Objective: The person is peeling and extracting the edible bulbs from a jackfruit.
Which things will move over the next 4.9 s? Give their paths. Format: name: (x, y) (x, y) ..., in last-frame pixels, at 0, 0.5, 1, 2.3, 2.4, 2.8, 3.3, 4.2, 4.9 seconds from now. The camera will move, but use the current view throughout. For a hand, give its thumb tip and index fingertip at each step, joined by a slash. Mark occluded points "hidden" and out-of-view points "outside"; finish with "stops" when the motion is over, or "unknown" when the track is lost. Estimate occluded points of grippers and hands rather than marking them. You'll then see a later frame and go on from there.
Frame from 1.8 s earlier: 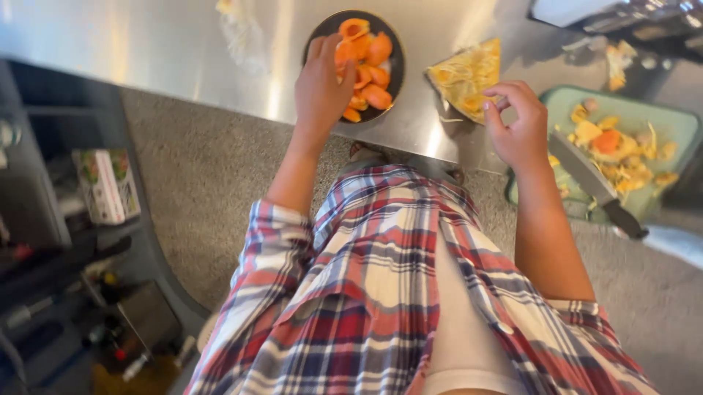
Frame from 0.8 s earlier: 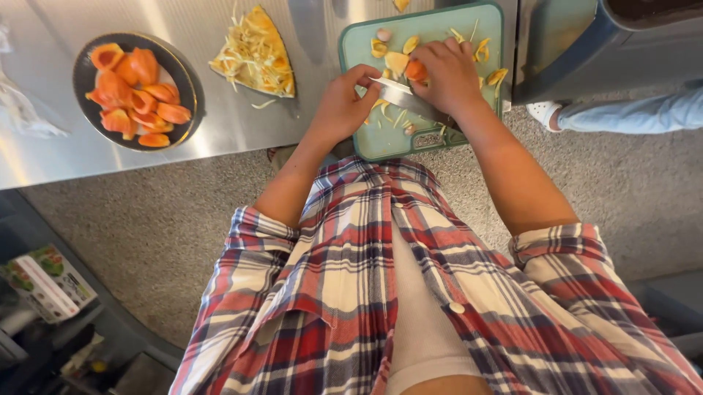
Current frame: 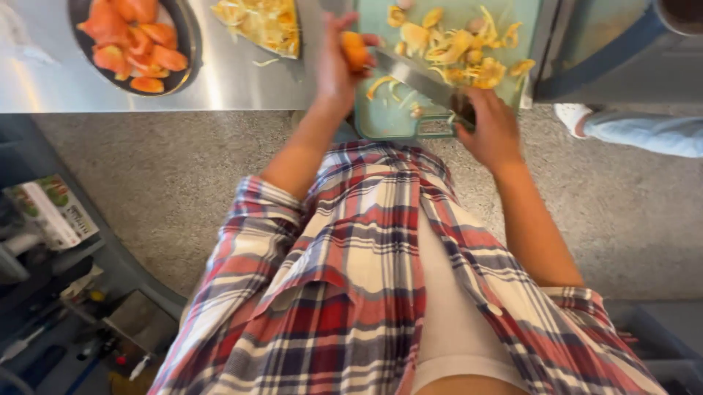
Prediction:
orange jackfruit bulb: (353, 50) (328, 41) (358, 27) (325, 13) (343, 24) (402, 53) (401, 77) (400, 76) (406, 80)
black-handled kitchen knife: (428, 84) (472, 60) (377, 35) (398, 81) (404, 81) (352, 59) stops
left hand: (334, 18)/(364, 18) (286, 17)/(331, 8) (359, 34)/outside (324, 16)/outside (345, 28)/outside (398, 71)/outside (393, 87)/(404, 11) (399, 97)/(410, 21) (402, 96)/(408, 31)
right hand: (459, 126)/(464, 91) (478, 122)/(487, 106) (393, 96)/(400, 84) (426, 125)/(442, 93) (431, 116)/(446, 87) (408, 80)/(412, 44) (401, 98)/(402, 60) (396, 102)/(399, 60) (403, 97)/(402, 61)

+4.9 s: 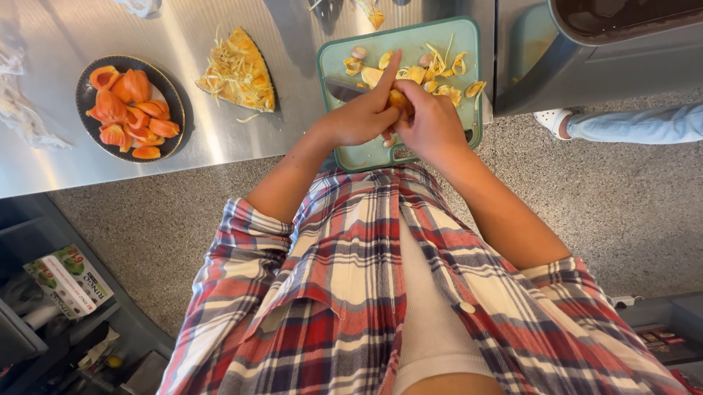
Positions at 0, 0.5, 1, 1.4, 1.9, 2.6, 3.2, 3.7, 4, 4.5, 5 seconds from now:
orange jackfruit bulb: (398, 100) (392, 98) (394, 100) (389, 116) (383, 128) (331, 113) (192, 122) (139, 116) (139, 116) hidden hidden
fibrous jackfruit rind wedge: (238, 74) (238, 74) (238, 74) (238, 74) (238, 74) (238, 74) (238, 74) (238, 74) (238, 74) (238, 74) (275, 55)
crumpled clear plastic wrap: (24, 117) (24, 117) (24, 117) (24, 117) (24, 117) (24, 117) (24, 117) (24, 117) (46, 91) hidden hidden
left hand: (396, 115)/(393, 58) (396, 114)/(400, 60) (387, 116)/(408, 62) (383, 118)/(398, 84) (380, 131)/(392, 131) (332, 121)/(337, 105) (188, 129)/(170, 111) (91, 110)/(35, 90) (71, 119)/(56, 102) unknown
right hand: (397, 116)/(391, 85) (402, 106)/(392, 86) (408, 105)/(395, 88) (394, 115)/(394, 81) (390, 125)/(392, 115) (400, 87)/(403, 68) (281, 129)/(271, 119) (226, 131)/(218, 124) (235, 116)/(228, 110) (279, 80)/(289, 46) (301, 80)/(311, 49)

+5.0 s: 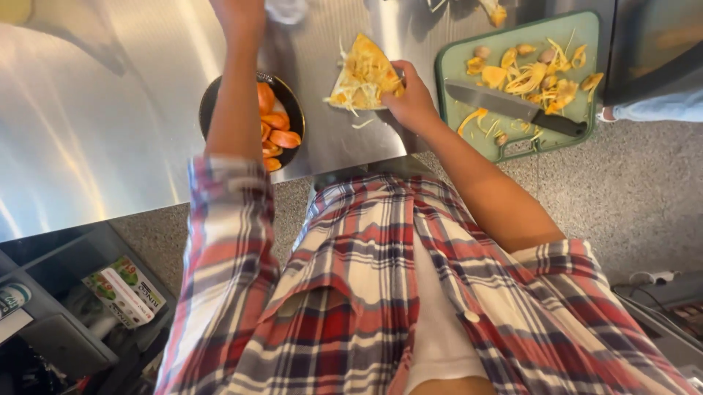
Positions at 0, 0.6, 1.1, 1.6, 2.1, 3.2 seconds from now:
fibrous jackfruit rind wedge: (366, 79) (376, 83) (396, 119) (422, 175) (430, 211) (378, 257)
crumpled clear plastic wrap: hidden (354, 70) (394, 112) (432, 164) (436, 200) (391, 246)
left hand: outside (357, 92)/(320, 68) (392, 140)/(367, 105) (415, 179)/(412, 145) (421, 212)/(414, 190) (369, 244)/(373, 234)
right hand: (383, 100)/(393, 69) (371, 88)/(379, 75) (412, 136)/(411, 120) (435, 190)/(441, 169) (445, 224)/(446, 206) (401, 262)/(396, 252)

